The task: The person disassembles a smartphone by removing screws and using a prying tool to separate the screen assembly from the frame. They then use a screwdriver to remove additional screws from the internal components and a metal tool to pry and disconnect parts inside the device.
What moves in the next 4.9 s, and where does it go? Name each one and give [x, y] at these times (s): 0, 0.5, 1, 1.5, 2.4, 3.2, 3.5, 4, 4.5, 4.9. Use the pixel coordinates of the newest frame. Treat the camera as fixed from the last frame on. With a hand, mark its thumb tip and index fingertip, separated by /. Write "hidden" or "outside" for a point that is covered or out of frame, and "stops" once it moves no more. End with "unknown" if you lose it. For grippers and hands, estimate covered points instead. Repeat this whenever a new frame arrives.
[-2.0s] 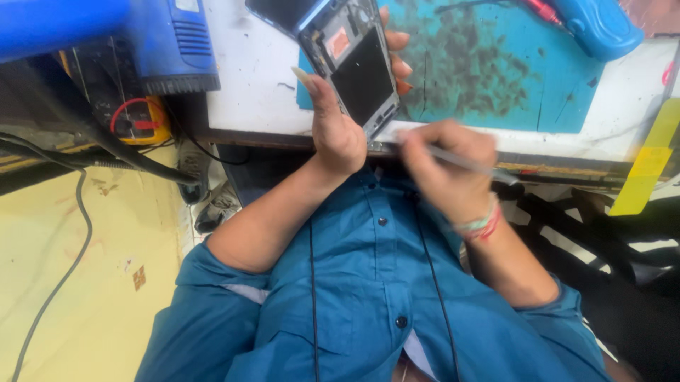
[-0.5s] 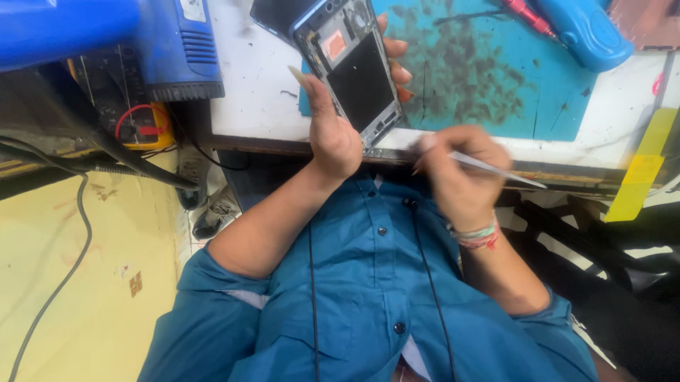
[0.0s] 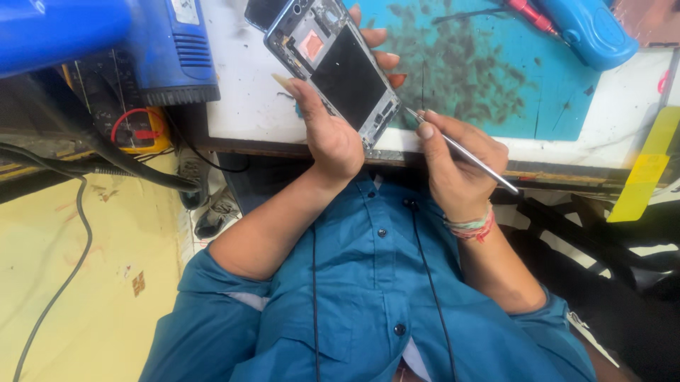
smartphone frame with blue edges: [335, 67] [337, 65] [335, 63] [337, 67] [338, 68] [338, 68] [341, 65] [345, 66] [359, 60] [356, 17]
metal tweezers: [463, 152] [456, 147] [448, 147] [456, 148] [449, 145] [446, 145] [455, 137] [436, 89] [440, 59] [436, 97]
left hand: [288, 91]/[353, 26] [297, 97]/[353, 28] [294, 92]/[352, 27] [297, 98]/[355, 30] [299, 97]/[358, 31] [300, 97]/[359, 33] [304, 96]/[362, 29] [306, 100]/[361, 26] [290, 64]/[388, 19] [268, 12]/outside
right hand: [426, 124]/[428, 110] [419, 121]/[422, 109] [416, 116]/[419, 106] [421, 116]/[422, 109] [413, 117]/[417, 107] [410, 118]/[415, 104] [414, 106]/[420, 96] [400, 77]/[408, 71] [409, 83]/[433, 58] [391, 113]/[427, 63]

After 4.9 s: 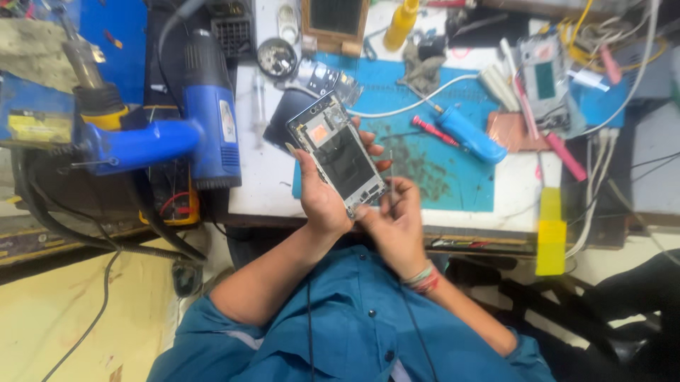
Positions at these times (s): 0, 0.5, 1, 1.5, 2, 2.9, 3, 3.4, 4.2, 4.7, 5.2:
smartphone frame with blue edges: [338, 154] [345, 148] [355, 149] [353, 152] [372, 152] [364, 164] [366, 166] [375, 182] [367, 179] stops
metal tweezers: [391, 199] [399, 192] [422, 179] [413, 181] [408, 177] [461, 218] [472, 210] [408, 212] [405, 239] [404, 249] [401, 247]
left hand: [291, 150]/[354, 120] [301, 137]/[362, 114] [310, 130]/[375, 116] [310, 133]/[372, 117] [332, 136]/[388, 127] [331, 137]/[386, 138] [331, 137]/[389, 140] [346, 150]/[402, 160] [340, 149]/[394, 157] stops
right hand: [362, 209]/[383, 180] [366, 204]/[400, 173] [399, 182]/[416, 165] [376, 198]/[412, 171] [364, 198]/[406, 162] [443, 203]/[423, 199] [453, 200]/[428, 199] [383, 202]/[382, 187] [378, 235]/[372, 221] [379, 250]/[372, 241] [377, 250]/[370, 239]

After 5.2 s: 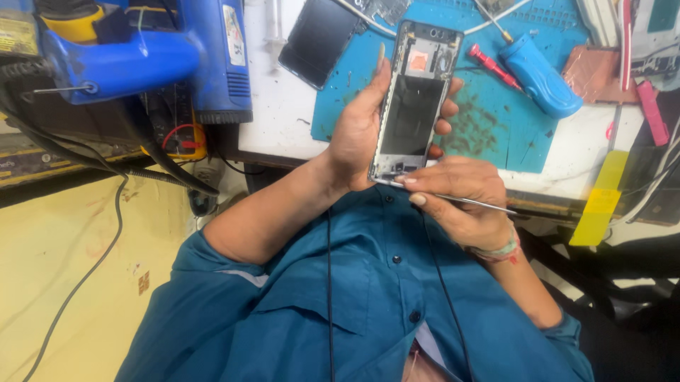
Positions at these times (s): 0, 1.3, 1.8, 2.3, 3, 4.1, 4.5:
smartphone frame with blue edges: [414, 104] [376, 70] [370, 63] [364, 59] [372, 62] [379, 77] [375, 78]
metal tweezers: [446, 196] hidden [401, 222] [413, 217] [400, 226] [424, 178] [509, 172]
left hand: [378, 59]/[454, 77] [322, 43]/[403, 26] [329, 43]/[390, 15] [312, 34]/[392, 13] [315, 43]/[406, 19] [328, 57]/[414, 44] [349, 58]/[411, 36]
right hand: [415, 196]/[408, 183] [431, 181]/[410, 143] [402, 190]/[387, 153] [411, 193]/[393, 168] [403, 194]/[392, 175] [421, 164]/[414, 150] [528, 158]/[488, 150]

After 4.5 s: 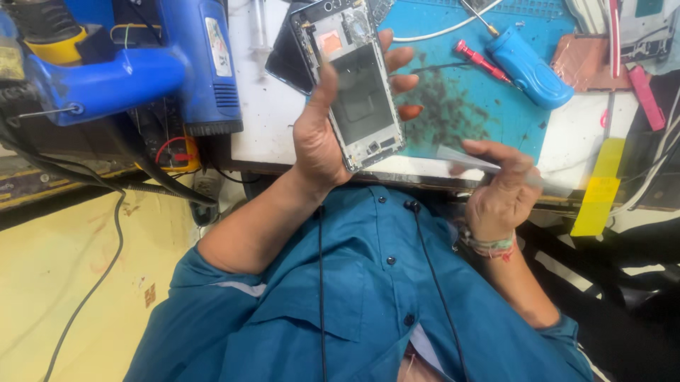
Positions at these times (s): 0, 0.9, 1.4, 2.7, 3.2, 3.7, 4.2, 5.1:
metal tweezers: [494, 169] [477, 176] [468, 173] [439, 144] [443, 136] [441, 135] [450, 130] [452, 133]
left hand: [319, 68]/[382, 39] [382, 106]/[387, 45] [379, 103]/[378, 46] [368, 99]/[353, 55] [369, 99]/[354, 54] [371, 99]/[356, 55] [372, 100]/[359, 57] [375, 102]/[362, 59]
right hand: [512, 153]/[472, 147] [453, 160]/[458, 148] [449, 153]/[454, 144] [417, 125]/[422, 118] [417, 119]/[423, 111] [414, 119]/[418, 109] [423, 116]/[427, 112] [424, 113]/[428, 113]

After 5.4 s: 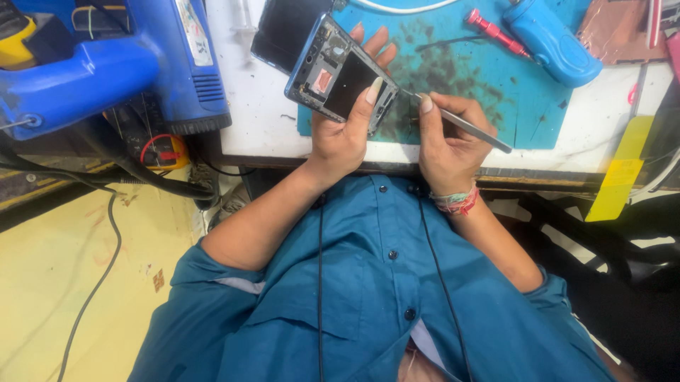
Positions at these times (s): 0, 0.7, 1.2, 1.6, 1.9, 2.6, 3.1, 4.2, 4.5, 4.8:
metal tweezers: [457, 121] [449, 126] [447, 127] [447, 127] [442, 125] [443, 123] [446, 137] [457, 125] [450, 126] [448, 129]

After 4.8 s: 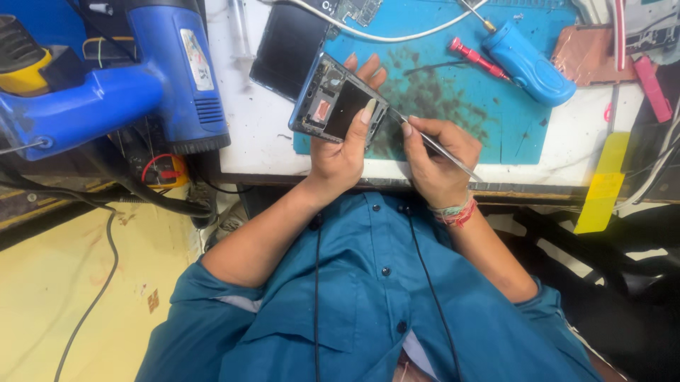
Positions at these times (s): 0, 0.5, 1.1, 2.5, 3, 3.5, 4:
smartphone frame with blue edges: [338, 104] [341, 102] [343, 105] [353, 84] [338, 87] [348, 73] [347, 75]
metal tweezers: [437, 145] [436, 148] [431, 158] [454, 122] [464, 95] [453, 91] [453, 91]
pink utility knife: [651, 87] [651, 87] [651, 87] [651, 87] [651, 87] [654, 81] [549, 119]
left hand: [368, 110]/[354, 69] [369, 109]/[356, 67] [371, 111]/[360, 68] [369, 90]/[369, 34] [316, 77]/[355, 26] [320, 71]/[379, 27] [317, 87]/[379, 21]
right hand: [410, 125]/[415, 119] [405, 128]/[408, 124] [395, 140]/[398, 137] [416, 128]/[429, 146] [428, 126]/[467, 74] [655, 97]/[670, 81] [550, 125]/[548, 113]

